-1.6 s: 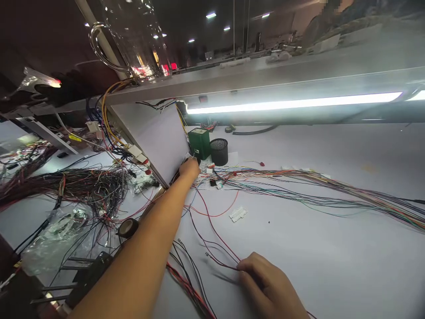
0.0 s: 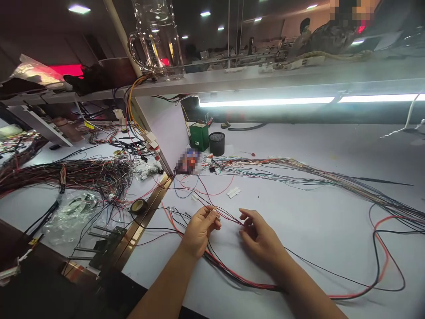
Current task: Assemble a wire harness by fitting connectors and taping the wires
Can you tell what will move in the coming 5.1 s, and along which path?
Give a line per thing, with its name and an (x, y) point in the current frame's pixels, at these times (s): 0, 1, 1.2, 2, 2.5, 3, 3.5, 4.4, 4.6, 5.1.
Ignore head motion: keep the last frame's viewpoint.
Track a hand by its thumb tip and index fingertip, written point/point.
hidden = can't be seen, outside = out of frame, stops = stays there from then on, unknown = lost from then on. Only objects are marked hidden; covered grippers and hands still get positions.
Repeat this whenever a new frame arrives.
thin red and black wire bundle: (232, 219) (239, 221) (232, 221) (225, 221) (225, 221) (221, 220) (228, 235) (232, 242) stops
white plastic connector: (233, 191) (233, 191) (233, 191) (233, 191) (233, 191) (233, 191) (231, 195) (228, 211) stops
left hand: (216, 211)/(216, 211) (212, 215)/(213, 214) (211, 210)/(211, 208) (213, 209)/(213, 209) (218, 213)/(219, 211) (213, 208)/(212, 201) (213, 208)/(212, 196) (226, 217)/(228, 208) stops
right hand: (245, 230)/(239, 213) (255, 228)/(250, 229) (245, 227)/(234, 214) (227, 220)/(224, 223) (228, 218)/(227, 224) (223, 218)/(221, 224) (235, 198)/(232, 195) (229, 217)/(227, 213) (226, 215)/(223, 213) (227, 216)/(221, 215)

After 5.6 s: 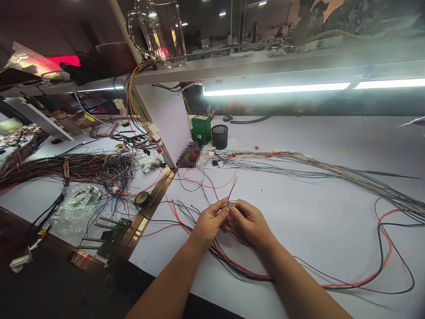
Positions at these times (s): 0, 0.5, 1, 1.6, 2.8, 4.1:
thin red and black wire bundle: (236, 234) (236, 234) (240, 238) (239, 239) (239, 240) (229, 215)
white plastic connector: (230, 206) (231, 210) (234, 214) (235, 209) (234, 211) (214, 204)
left hand: (229, 209)/(230, 198) (229, 210)/(229, 198) (232, 215)/(225, 195) (235, 217)/(231, 203) (239, 221)/(238, 228) (216, 205)/(222, 208)
right hand: (232, 208)/(227, 209) (235, 205)/(227, 209) (237, 211)/(227, 211) (236, 205)/(230, 210) (235, 207)/(229, 216) (236, 215)/(230, 199)

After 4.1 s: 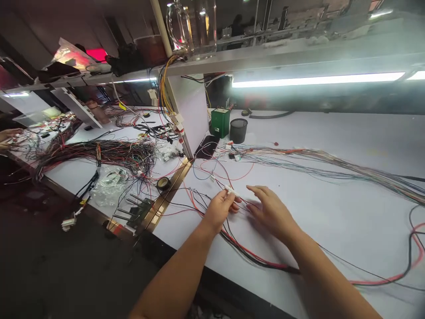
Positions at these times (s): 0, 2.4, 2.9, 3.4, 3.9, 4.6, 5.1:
thin red and black wire bundle: (244, 204) (246, 213) (246, 213) (246, 213) (246, 213) (246, 213) (242, 206)
long red wire: (242, 249) (227, 238) (235, 235) (229, 228) (225, 234) (232, 236) (234, 231)
left hand: (234, 192)/(239, 197) (186, 202)/(183, 190) (187, 207)/(180, 200) (183, 192)/(184, 188) (162, 187)/(165, 188) (213, 168)/(223, 169) (223, 170)/(221, 171)

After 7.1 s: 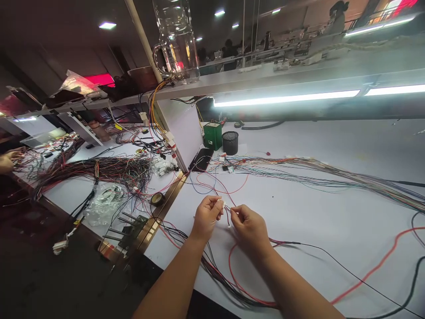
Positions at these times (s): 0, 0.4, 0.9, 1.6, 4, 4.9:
thin red and black wire bundle: (236, 225) (235, 227) (229, 229) (214, 240) (224, 233) (234, 235)
long red wire: (230, 260) (231, 266) (230, 269) outside hidden (239, 265)
black tape roll: (157, 198) (157, 198) (157, 198) (157, 198) (222, 201) (227, 210)
left hand: (223, 202)/(221, 200) (230, 206)/(229, 204) (217, 204)/(222, 202) (202, 226)/(213, 219) (211, 208)/(219, 209) (212, 209)/(223, 206)
right hand: (232, 211)/(231, 214) (233, 212)/(233, 217) (226, 216)/(219, 213) (211, 246)/(213, 258) (223, 206)/(223, 203) (223, 213)/(223, 216)

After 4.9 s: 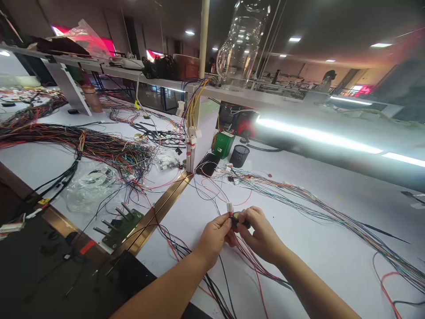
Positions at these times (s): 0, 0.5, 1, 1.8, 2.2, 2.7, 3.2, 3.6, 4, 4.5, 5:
thin red and black wire bundle: (244, 248) (248, 246) (239, 230) (244, 231) (237, 235) (235, 236) (250, 254) (246, 248) (241, 243) (253, 250) (255, 258)
long red wire: (258, 282) (260, 287) (271, 285) (275, 286) (275, 291) (267, 287) (265, 287) (261, 287) (257, 287) (261, 289) (255, 293)
black tape roll: (242, 222) (229, 208) (229, 211) (230, 217) (227, 245) (244, 233) (239, 254) (242, 259) (247, 230) hidden hidden
left hand: (232, 218)/(238, 217) (236, 221)/(235, 214) (246, 225)/(233, 208) (232, 220)/(215, 198) (236, 225)/(237, 227) (235, 222)/(236, 229) (245, 243)/(250, 239) (242, 230)/(244, 238) (240, 230)/(236, 227) (245, 230)/(242, 227) (251, 235)/(247, 228)
right hand: (242, 224)/(243, 227) (235, 215)/(240, 212) (234, 217)/(231, 215) (240, 223)/(238, 223) (242, 245)/(226, 228) (243, 228)/(237, 220) (242, 240)/(237, 228) (243, 255)/(234, 242) (249, 231)/(244, 220) (248, 234)/(240, 230) (250, 239)/(244, 234)

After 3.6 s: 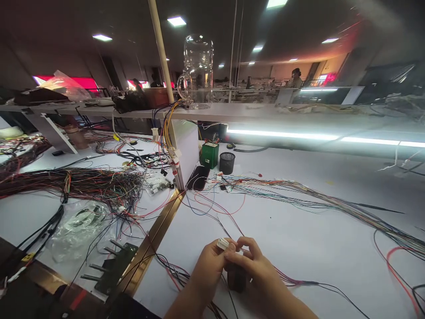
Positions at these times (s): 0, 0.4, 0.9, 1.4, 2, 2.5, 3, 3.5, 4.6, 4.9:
thin red and black wire bundle: (242, 261) (238, 257) (252, 261) (256, 269) (257, 275) (267, 278) (263, 269) (268, 269) (273, 292) (272, 293)
white plastic connector: hidden hidden hidden hidden hidden (254, 263) (252, 250) (257, 250) (261, 248) (262, 249)
long red wire: (262, 303) (260, 304) (266, 305) (262, 311) (256, 278) outside outside outside outside outside
black tape roll: (237, 276) (242, 241) hidden hidden outside (286, 238) (286, 238) (286, 238) (279, 234) (280, 255)
left hand: (234, 243)/(239, 250) (233, 243)/(232, 240) (239, 242)/(238, 239) (246, 245)/(244, 238) (244, 237)/(241, 242) (242, 236)/(242, 237) (239, 228)/(235, 225) (256, 247)/(257, 238) (267, 260)/(265, 258) (267, 259)/(262, 254)
right hand: (240, 270)/(230, 258) (244, 241)/(239, 231) (244, 245)/(237, 242) (248, 249)/(243, 245) outside (275, 256)/(263, 241) (267, 264)/(262, 276) (270, 262)/(263, 272) (297, 248)/(274, 234) (287, 255)/(281, 245)

